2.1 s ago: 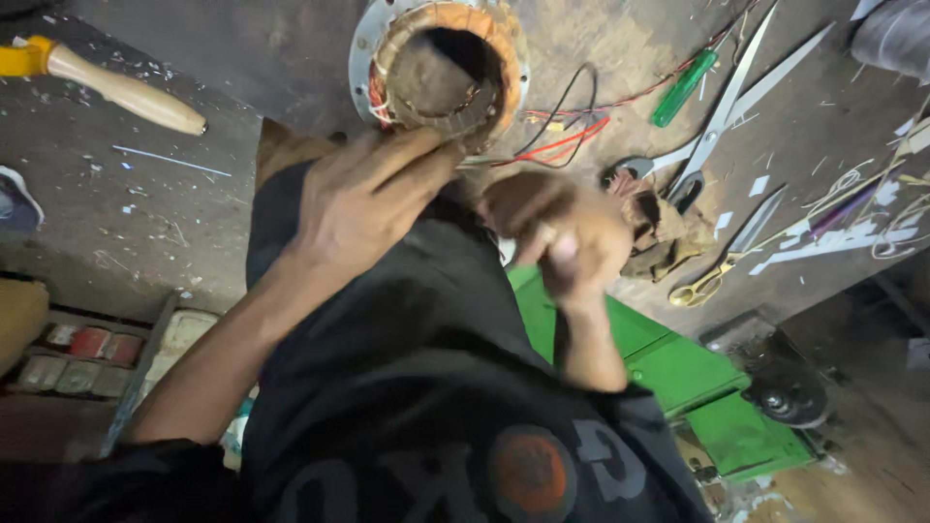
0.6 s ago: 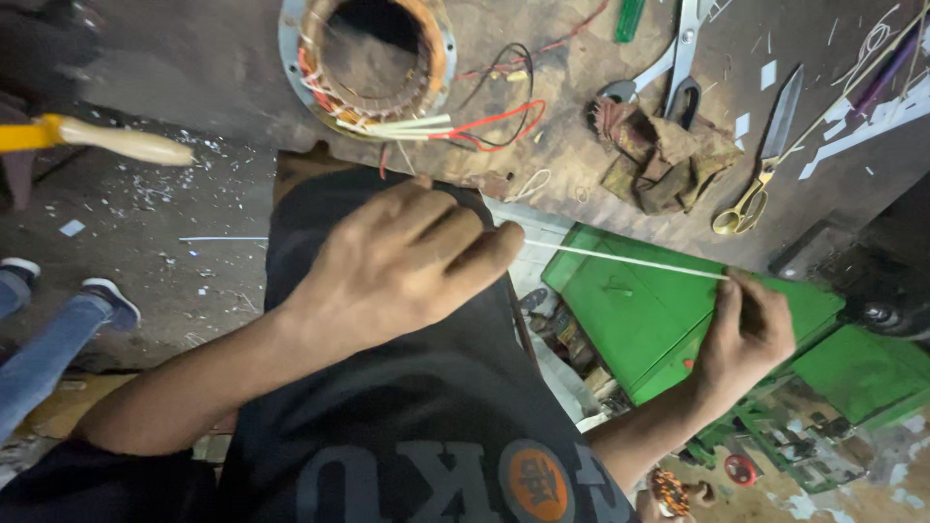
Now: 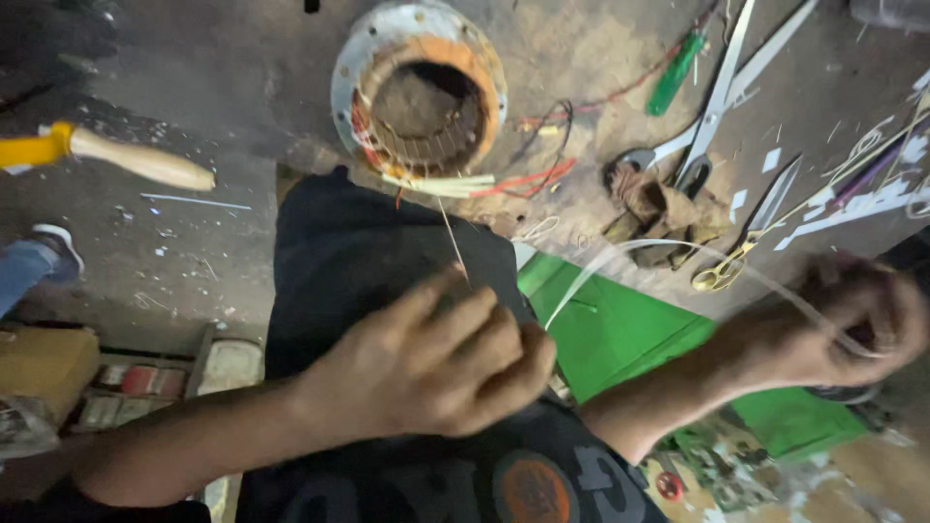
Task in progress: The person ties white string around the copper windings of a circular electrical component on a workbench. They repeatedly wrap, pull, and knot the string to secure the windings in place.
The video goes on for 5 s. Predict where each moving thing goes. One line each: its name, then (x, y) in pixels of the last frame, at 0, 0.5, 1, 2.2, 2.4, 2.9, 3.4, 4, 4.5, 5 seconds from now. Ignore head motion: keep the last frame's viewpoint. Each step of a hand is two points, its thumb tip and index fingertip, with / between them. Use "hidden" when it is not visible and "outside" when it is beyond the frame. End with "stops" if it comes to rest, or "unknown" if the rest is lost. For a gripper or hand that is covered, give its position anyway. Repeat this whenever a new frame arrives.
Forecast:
white string: (639, 244) (474, 247) (492, 245) (507, 128) (503, 158) (463, 233) (470, 158) (446, 146) (514, 246) (488, 217)
left hand: (522, 363)/(534, 335) (530, 357)/(523, 313) (515, 359)/(515, 299) (491, 80)/(488, 82) (480, 97)/(493, 87) (471, 99)/(472, 92) (458, 115)/(466, 88) (446, 214)/(451, 197) (455, 221)/(459, 198) (448, 229)/(457, 196)
right hand: (863, 286)/(865, 282) (502, 197)/(486, 173) (493, 189)/(477, 167) (449, 192)/(465, 177) (445, 247)/(469, 245) (515, 317)/(521, 306) (469, 173)/(484, 158) (492, 223)/(492, 214) (565, 316)/(566, 312) (452, 232)/(473, 187)

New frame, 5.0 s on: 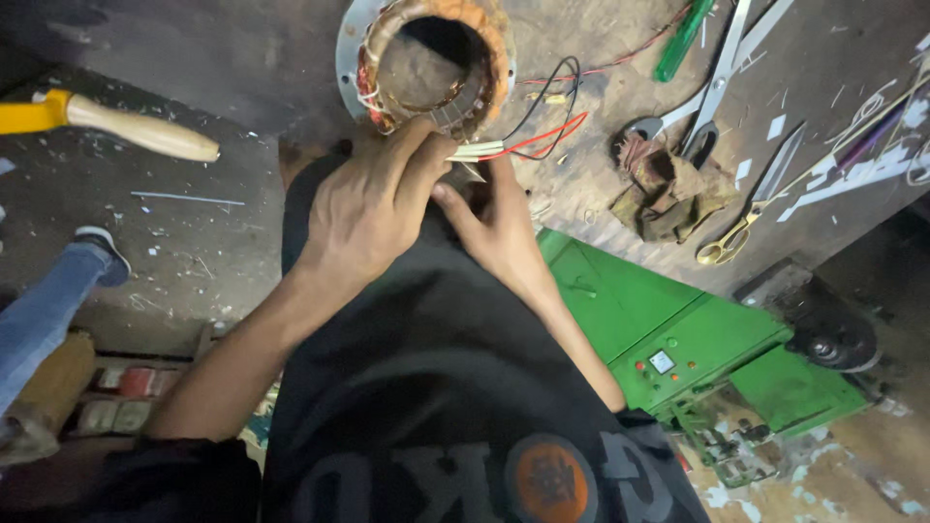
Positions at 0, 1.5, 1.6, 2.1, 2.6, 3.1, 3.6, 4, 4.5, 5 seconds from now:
white string: (472, 171) hidden hidden (637, 295) (690, 278) (485, 155) (467, 117) (476, 105) (489, 88) (466, 71)
left hand: (432, 173)/(440, 134) (435, 154)/(434, 126) (441, 174)/(453, 144) (531, 291)/(574, 270) (542, 280)/(565, 254) (575, 274)/(568, 216) (564, 244)/(569, 190) (590, 95)/(617, 40) (458, 160)/(451, 120) (443, 158)/(468, 124)
right hand: (436, 187)/(456, 142) (478, 72)/(473, 106) (514, 181)/(525, 201) (707, 310)/(712, 307) (829, 309)/(849, 295) (542, 92)/(519, 59) (491, 66)/(449, 47) (539, 151)/(547, 124) (481, 121)/(492, 96) (471, 90)/(483, 79)

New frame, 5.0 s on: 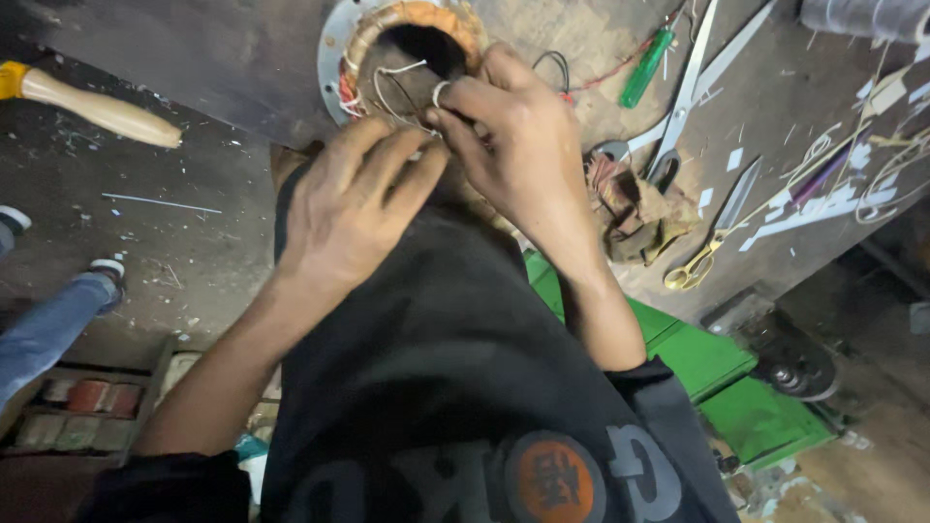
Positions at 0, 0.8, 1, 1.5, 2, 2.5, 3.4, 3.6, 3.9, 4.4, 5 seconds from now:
white string: (433, 99) (466, 110) (451, 106) (462, 210) (487, 210) (540, 231) (623, 264) (677, 258) (624, 210) (447, 139) (502, 136)
left hand: (411, 180)/(435, 149) (432, 179)/(440, 156) (432, 172)/(441, 145) (422, 177)/(437, 147) (402, 177)/(418, 148) (410, 185)/(420, 165) (488, 250)/(537, 205) (494, 239)/(540, 192) (511, 260)/(537, 212) (548, 270)/(540, 179) (548, 251)/(547, 182)
right hand: (438, 117)/(449, 107) (459, 183)/(449, 186) (526, 252)/(540, 254) (448, 223)/(447, 187) (510, 211)/(477, 242) (414, 53)/(424, 82) (721, 289)/(722, 282) (806, 289)/(819, 273) (839, 206)/(858, 167) (485, 121)/(457, 61) (494, 36)/(433, 47)

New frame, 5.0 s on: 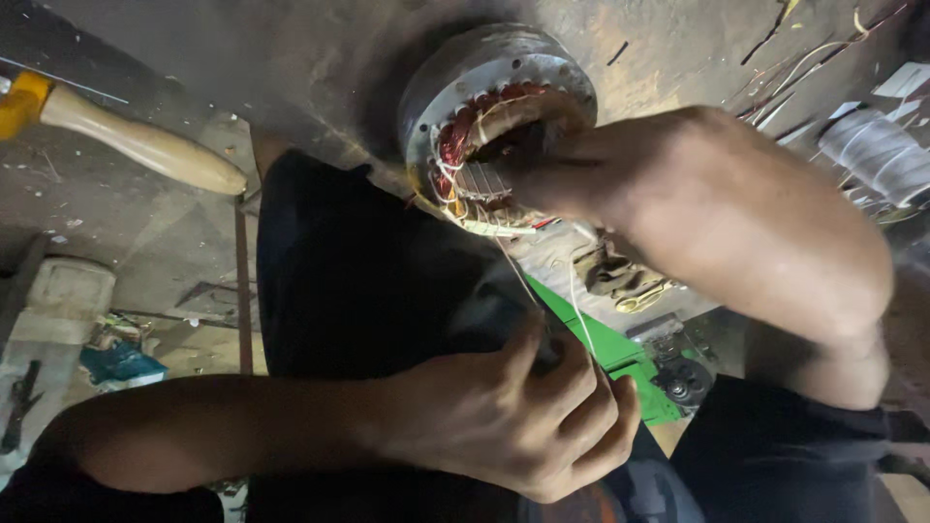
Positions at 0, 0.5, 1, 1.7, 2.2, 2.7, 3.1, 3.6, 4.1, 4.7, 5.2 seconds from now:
white string: (578, 312) (556, 304) (540, 250) (518, 176) (493, 213) (514, 214) (485, 181) (487, 173) (485, 177) (493, 185) (457, 205)
left hand: (595, 426)/(614, 376) (596, 427)/(617, 378) (643, 271)/(679, 260) (478, 240)/(483, 222) (480, 227)/(472, 230) (471, 241)/(489, 236) (480, 236)/(488, 233) (479, 243)/(496, 237) (485, 246)/(496, 252) (476, 241)/(494, 249) (484, 228)/(502, 223)
right hand: (592, 201)/(525, 190) (540, 196)/(482, 182) (611, 233)/(627, 207) (513, 209)/(529, 196) (505, 194)/(528, 198) (529, 222)/(552, 215) (490, 235)/(504, 233) (494, 223)/(514, 212) (539, 258)/(545, 261) (505, 277)/(517, 274) (488, 299)/(487, 281)

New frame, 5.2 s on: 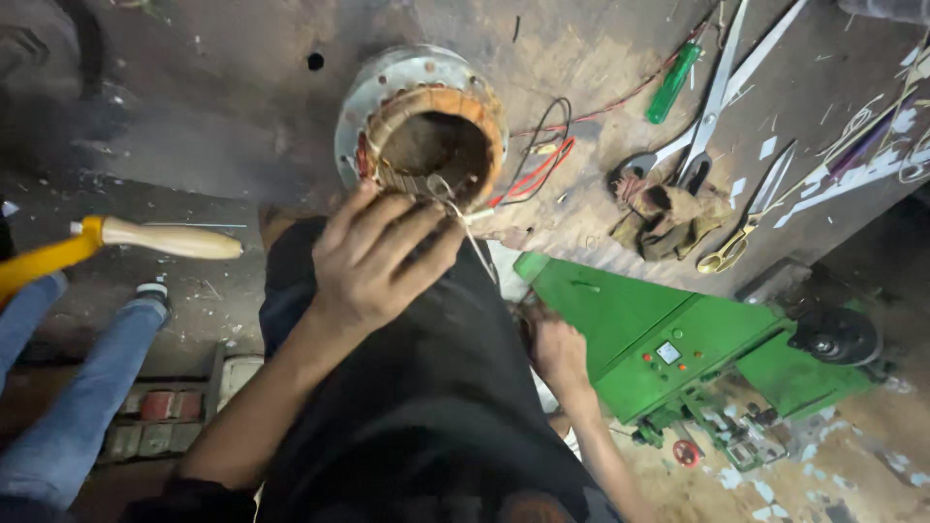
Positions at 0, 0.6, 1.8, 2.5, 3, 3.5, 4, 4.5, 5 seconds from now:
white string: (472, 240) (456, 209) (439, 227) (460, 232) (475, 256) (486, 263) (531, 263) (537, 272) (536, 270)
left hand: (446, 238)/(454, 228) (428, 239)/(439, 217) (451, 236)/(432, 227) (435, 240)/(451, 220) (465, 251)/(461, 236) (488, 219)/(477, 213) (488, 221)/(480, 218) (490, 209)/(476, 208) (514, 234)/(514, 231)
right hand: (522, 321)/(518, 304) (451, 247)/(455, 228) (475, 219)/(451, 209) (474, 309)/(481, 276) (492, 259)/(510, 244) (484, 301)/(490, 296) (534, 295)/(546, 290) (525, 274)/(547, 272) (519, 271)/(547, 266)

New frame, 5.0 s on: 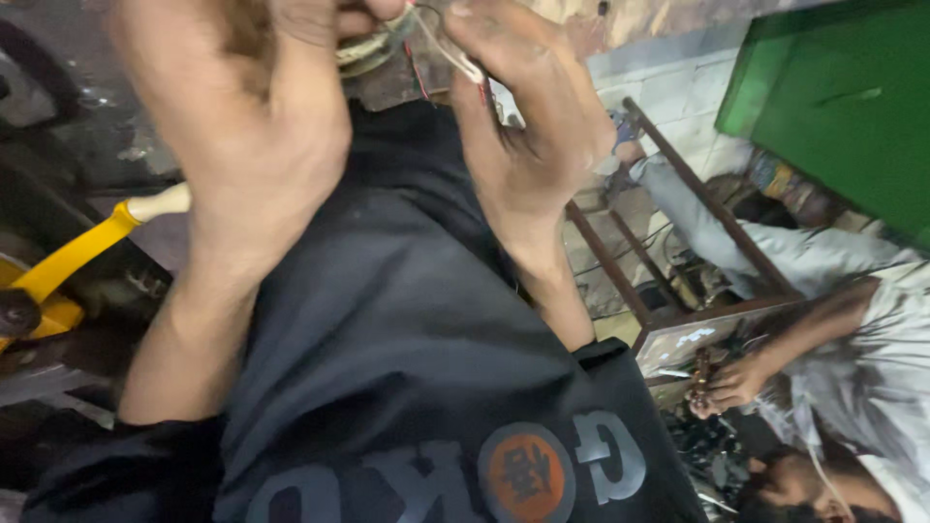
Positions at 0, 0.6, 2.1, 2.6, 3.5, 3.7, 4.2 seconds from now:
white string: (448, 46) (365, 39) outside (254, 75) outside outside outside
left hand: (303, 12)/(316, 3) (339, 159)/(303, 124) (343, 220)/(312, 157) (316, 213)/(261, 150) outside (51, 30)/outside (2, 76)/outside
right hand: (463, 61)/(468, 25) (410, 70)/(398, 17) unknown

